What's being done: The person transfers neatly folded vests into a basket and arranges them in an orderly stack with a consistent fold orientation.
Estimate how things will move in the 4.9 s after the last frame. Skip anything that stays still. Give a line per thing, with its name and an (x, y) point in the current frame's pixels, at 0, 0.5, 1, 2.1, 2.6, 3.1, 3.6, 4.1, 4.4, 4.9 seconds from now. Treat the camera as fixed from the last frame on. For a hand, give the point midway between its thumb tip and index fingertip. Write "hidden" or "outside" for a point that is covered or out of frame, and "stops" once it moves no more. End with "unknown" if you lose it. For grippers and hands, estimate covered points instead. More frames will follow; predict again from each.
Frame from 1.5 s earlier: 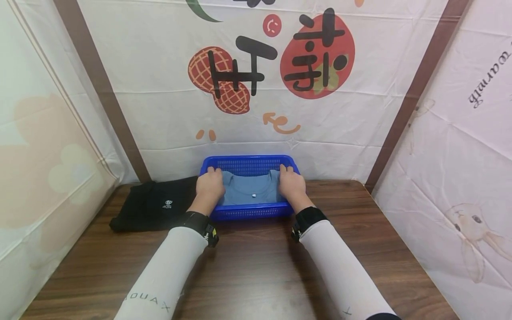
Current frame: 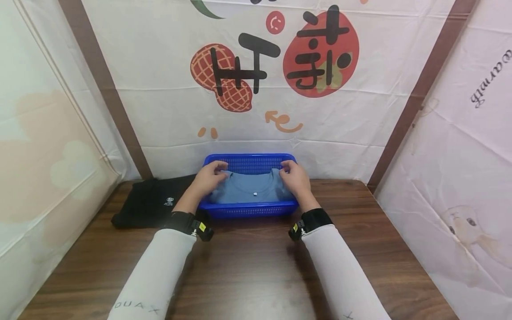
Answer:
folded black vest with white logo: (157, 202) (157, 202) (157, 202) (157, 203) (158, 205) (157, 206) (155, 213) (154, 218) (155, 221) (155, 227)
left hand: (216, 170) (206, 159) (174, 175) (140, 219) (137, 223) (134, 224) (133, 230) (132, 237) (131, 241) (130, 249)
right hand: (271, 167) (266, 166) (227, 178) (164, 224) (166, 229) (167, 233) (166, 239) (165, 245) (165, 250) (165, 260)

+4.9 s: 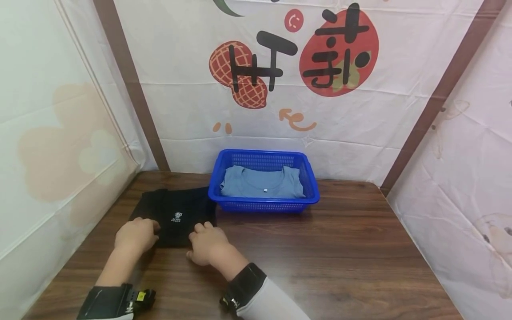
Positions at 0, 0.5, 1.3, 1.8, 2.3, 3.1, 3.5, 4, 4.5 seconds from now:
folded black vest with white logo: (171, 214) (172, 221) (175, 229) (177, 236) (183, 240) (197, 242) (208, 243) (222, 243) (236, 244)
left hand: (147, 233) (146, 241) (147, 250) (150, 256) (155, 261) (171, 264) (184, 264) (198, 264) (214, 266)
right hand: (179, 246) (177, 253) (179, 265) (184, 271) (190, 274) (207, 277) (220, 277) (236, 276) (253, 274)

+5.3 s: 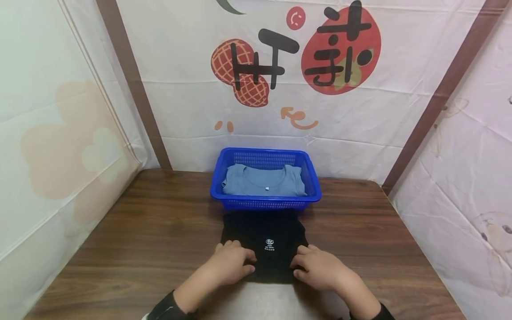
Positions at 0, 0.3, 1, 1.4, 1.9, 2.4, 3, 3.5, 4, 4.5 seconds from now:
left hand: (244, 266) (251, 266) (250, 265) (250, 264) (247, 264) (235, 240) (228, 235) (230, 232) (230, 222) (227, 221)
right hand: (282, 272) (288, 271) (284, 266) (285, 263) (285, 265) (290, 241) (292, 238) (292, 237) (290, 227) (284, 224)

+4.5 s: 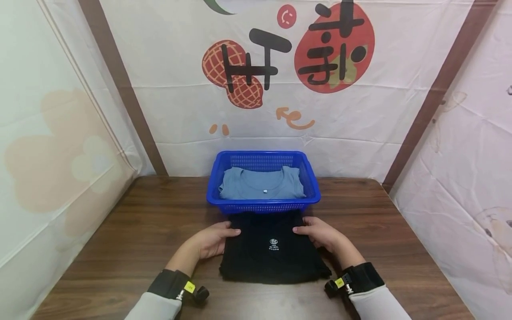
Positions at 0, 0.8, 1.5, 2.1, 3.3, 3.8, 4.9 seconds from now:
folded black vest with white logo: (269, 245) (267, 244) (267, 241) (267, 242) (267, 233) (268, 225) (268, 211)
left hand: (225, 226) (226, 225) (220, 220) (217, 220) (215, 209) (216, 202) (220, 191)
right hand: (283, 227) (285, 221) (285, 216) (284, 216) (290, 210) (290, 204) (290, 191)

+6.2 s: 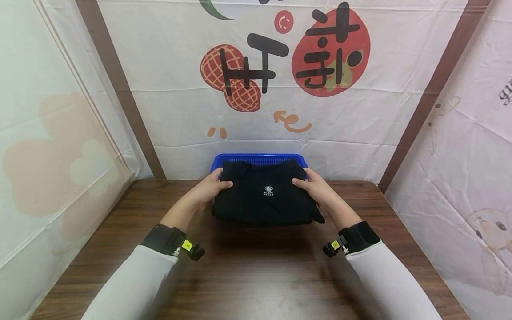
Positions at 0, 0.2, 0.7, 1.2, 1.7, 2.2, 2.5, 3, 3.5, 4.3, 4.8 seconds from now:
folded black vest with white logo: (264, 192) (264, 190) (264, 184) (264, 180) (264, 178) (263, 173) (262, 173) (262, 174) (261, 177) (261, 181) (261, 182)
left hand: (220, 176) (221, 174) (222, 169) (222, 166) (223, 165) (223, 160) (222, 161) stops
right hand: (284, 176) (283, 173) (282, 170) (281, 167) (281, 164) (279, 159) (279, 160) (279, 161) (277, 163) (276, 164) (275, 166)

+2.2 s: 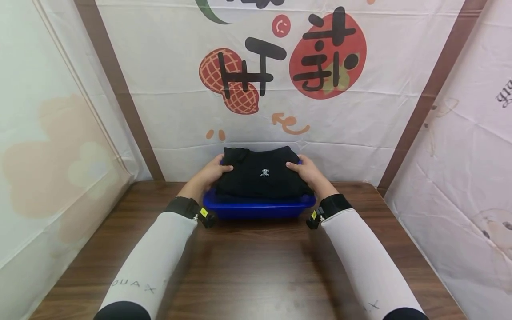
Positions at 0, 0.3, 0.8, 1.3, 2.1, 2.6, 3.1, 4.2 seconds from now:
folded black vest with white logo: (262, 174) (260, 175) (260, 176) (260, 179) (260, 182) stops
right hand: (277, 161) (277, 162) (277, 163) (275, 164) (274, 166) (273, 168) (273, 169) (273, 173)

